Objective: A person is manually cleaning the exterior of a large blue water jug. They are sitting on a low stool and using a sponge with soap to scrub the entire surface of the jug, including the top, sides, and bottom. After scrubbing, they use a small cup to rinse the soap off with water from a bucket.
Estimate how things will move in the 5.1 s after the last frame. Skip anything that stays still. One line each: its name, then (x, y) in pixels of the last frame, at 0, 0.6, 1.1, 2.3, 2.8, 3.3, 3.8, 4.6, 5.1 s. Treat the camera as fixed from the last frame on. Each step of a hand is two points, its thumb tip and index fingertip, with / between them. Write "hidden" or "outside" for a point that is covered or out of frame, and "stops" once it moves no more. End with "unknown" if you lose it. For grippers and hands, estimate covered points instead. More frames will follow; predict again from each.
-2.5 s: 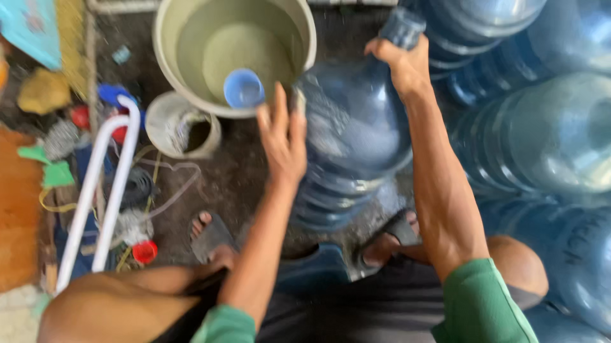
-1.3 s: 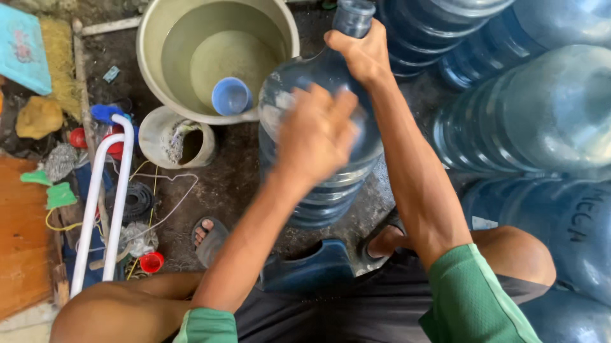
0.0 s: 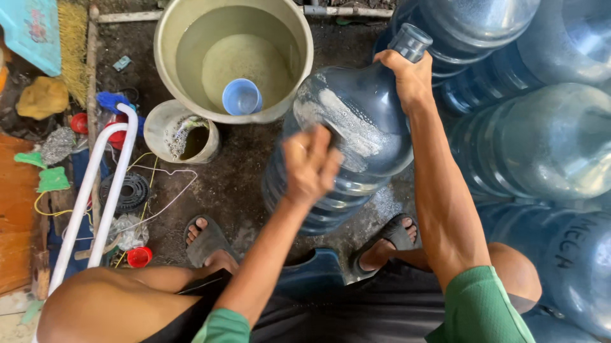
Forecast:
large blue water jug: (344, 141) (345, 146) (335, 144) (348, 147) (343, 153) (346, 155) stops
dark scrubbing sponge: (331, 135) (318, 102) (384, 148) hidden (322, 86) hidden hidden (317, 130) (292, 103)
left hand: (333, 150)/(328, 128) (321, 119)/(314, 89) (380, 161)/(384, 132) (338, 128)/(348, 104) (324, 90)/(318, 68) (386, 172)/(394, 151) (350, 131)/(357, 111) (318, 145)/(302, 119) (291, 109)/(282, 93)
right hand: (381, 58)/(381, 58) (364, 59)/(366, 60) (359, 62)/(364, 65) (372, 64)/(371, 62) (377, 73)/(375, 65) (372, 78)/(370, 72) (382, 80)/(377, 71) stops

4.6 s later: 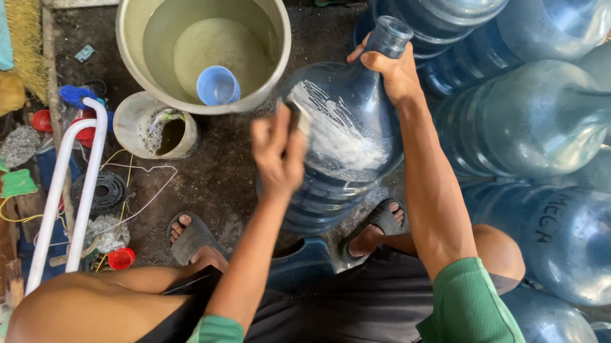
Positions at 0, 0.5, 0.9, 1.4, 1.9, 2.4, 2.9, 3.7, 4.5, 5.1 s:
large blue water jug: (336, 141) (331, 142) (333, 147) (335, 155) (329, 153) (335, 143) (326, 138) (319, 127) (315, 131) (312, 125)
dark scrubbing sponge: (297, 118) (270, 90) (277, 82) (328, 112) (358, 137) (291, 95) (292, 83) (295, 108) (273, 84) (307, 124)
left hand: (299, 133)/(280, 107) (269, 96)/(259, 80) (274, 85)/(265, 66) (329, 130)/(331, 104) (350, 152)/(359, 134) (289, 105)/(281, 79) (296, 100)/(286, 68) (300, 124)/(291, 96) (270, 96)/(261, 69) (312, 148)/(304, 122)
right hand: (364, 61)/(360, 49) (365, 63)/(358, 53) (362, 75)/(352, 67) (350, 79)/(345, 71) (344, 76)/(340, 67) (364, 69)/(361, 57) (348, 49)/(344, 46) (355, 34)/(365, 40) (376, 70)/(378, 58) (359, 43)/(364, 35)

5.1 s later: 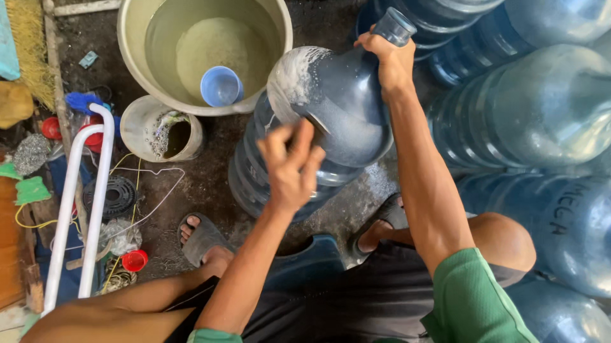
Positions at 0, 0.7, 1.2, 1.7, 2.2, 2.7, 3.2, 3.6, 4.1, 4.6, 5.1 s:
large blue water jug: (317, 126) (310, 130) (307, 131) (313, 136) (316, 136) (309, 128) (313, 127) (319, 132) (310, 142) (312, 145) (313, 151)
dark scrubbing sponge: (313, 127) (297, 94) (339, 119) (307, 65) (330, 99) (350, 157) (270, 93) (286, 75) (307, 100) (329, 127) (319, 113)
left hand: (319, 151)/(310, 125) (306, 115)/(299, 85) (343, 136)/(348, 112) (311, 74)/(309, 47) (332, 115)/(336, 95) (356, 172)/(354, 155) (280, 109)/(263, 86) (290, 87)/(279, 59) (347, 149)/(357, 133) (343, 149)/(340, 112) (336, 132)/(316, 97)
right hand: (364, 41)/(368, 32) (345, 45)/(348, 43) (350, 47)/(355, 43) (343, 49)/(354, 48) (362, 55)/(364, 42) (349, 48)/(350, 42) (363, 49)/(359, 42) (356, 52)/(357, 43) (328, 64)/(329, 52) (328, 71)/(329, 59) (320, 78)/(326, 63)

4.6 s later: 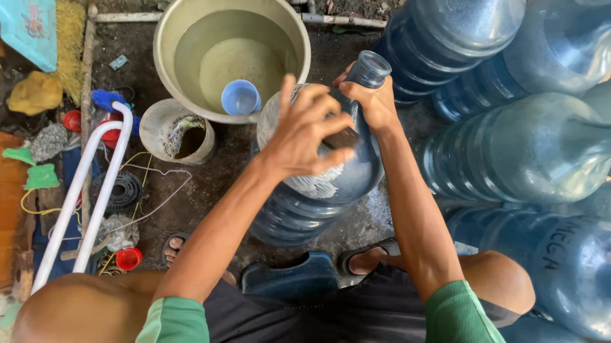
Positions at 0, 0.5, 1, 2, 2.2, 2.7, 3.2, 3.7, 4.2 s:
large blue water jug: (320, 157) (320, 163) (321, 162) (320, 141) (315, 148) stops
dark scrubbing sponge: (340, 136) (331, 124) (324, 98) (327, 155) (304, 151) (297, 145) (295, 135) (297, 149) (323, 176)
low blue plastic stool: (289, 276) (289, 276) (289, 276) (289, 276) (289, 276) (289, 276) (290, 311) (289, 319) (289, 319)
left hand: (351, 155)/(350, 125) (345, 142)/(329, 109) (338, 116)/(315, 80) (339, 174)/(323, 130) (317, 170)/(307, 116) (309, 167)/(305, 106) (312, 158)/(304, 97) (322, 175)/(291, 123) (346, 191)/(315, 160)
right hand: (342, 87)/(344, 77) (334, 94)/(340, 81) (377, 72)/(351, 81) (334, 118)/(334, 106) (323, 140)/(320, 112) (293, 249)/(287, 253) (266, 326)/(291, 337) (280, 295)/(293, 298) (318, 115)/(328, 104)

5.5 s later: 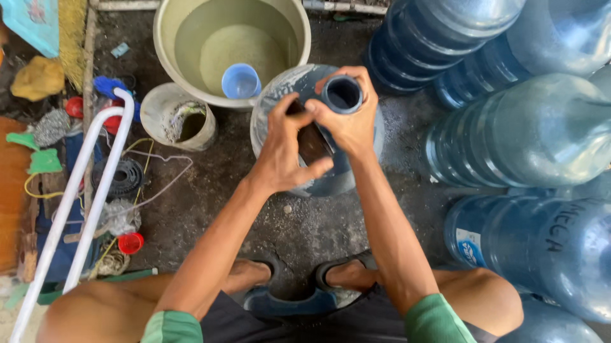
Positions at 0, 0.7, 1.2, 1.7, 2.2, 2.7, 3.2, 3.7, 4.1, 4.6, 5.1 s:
large blue water jug: (318, 130) (318, 129) (317, 129) (318, 134) (318, 133) (327, 144) (324, 148) (324, 149) (325, 149) (324, 154) (328, 148)
dark scrubbing sponge: (314, 141) (319, 177) (265, 126) (306, 142) (312, 151) (313, 168) (308, 104) (306, 166) (291, 172) (283, 95) (293, 85)
left hand: (330, 163)/(310, 110) (337, 200)/(325, 159) (286, 137)/(255, 103) (324, 164)/(303, 118) (341, 173)/(321, 126) (327, 192)/(318, 144) (326, 125)/(312, 86) (332, 183)/(305, 142) (315, 181)/(283, 152) (296, 96)/(275, 100) (297, 94)/(280, 63)
right hand: (306, 101)/(333, 80) (316, 98)/(332, 83) (314, 96)/(333, 81) (308, 106)/(332, 88) (310, 106)/(330, 89) (335, 144)/(342, 113) (335, 144)/(342, 113) (337, 144)/(345, 115) (333, 128)/(342, 112) (380, 63)/(392, 56) (388, 75)/(386, 73)

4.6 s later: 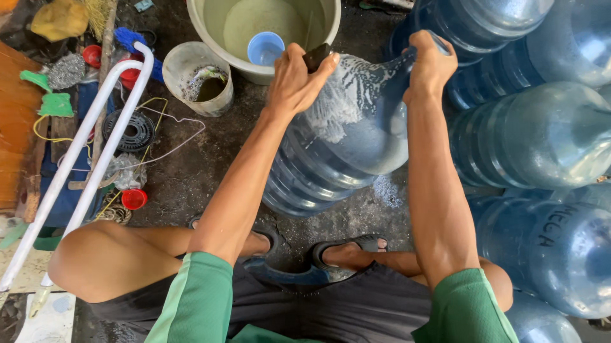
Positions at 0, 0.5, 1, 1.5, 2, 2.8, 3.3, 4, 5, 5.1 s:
large blue water jug: (339, 131) (347, 123) (347, 120) (345, 121) (341, 121) (337, 121) (337, 121) (327, 109) (334, 110) (335, 112)
dark scrubbing sponge: (318, 57) (326, 52) (364, 102) (380, 109) (351, 49) (378, 114) (358, 68) (345, 86) (329, 91) (341, 127)
left hand: (333, 58)/(306, 64) (329, 61)/(316, 29) (367, 117)/(368, 90) (383, 125)/(392, 107) (356, 62)/(357, 36) (371, 132)/(391, 114) (368, 97)/(372, 67) (363, 88)/(348, 70) (343, 99)/(332, 80) (352, 131)/(344, 117)
right hand: (415, 39)/(426, 35) (420, 52)/(418, 51) (432, 61)/(426, 60) (418, 58)/(423, 55) (396, 45)/(403, 50) (399, 47)/(395, 50) (389, 38)/(393, 44) (393, 35)/(409, 43) (417, 49)/(422, 53) (414, 50)/(426, 51)

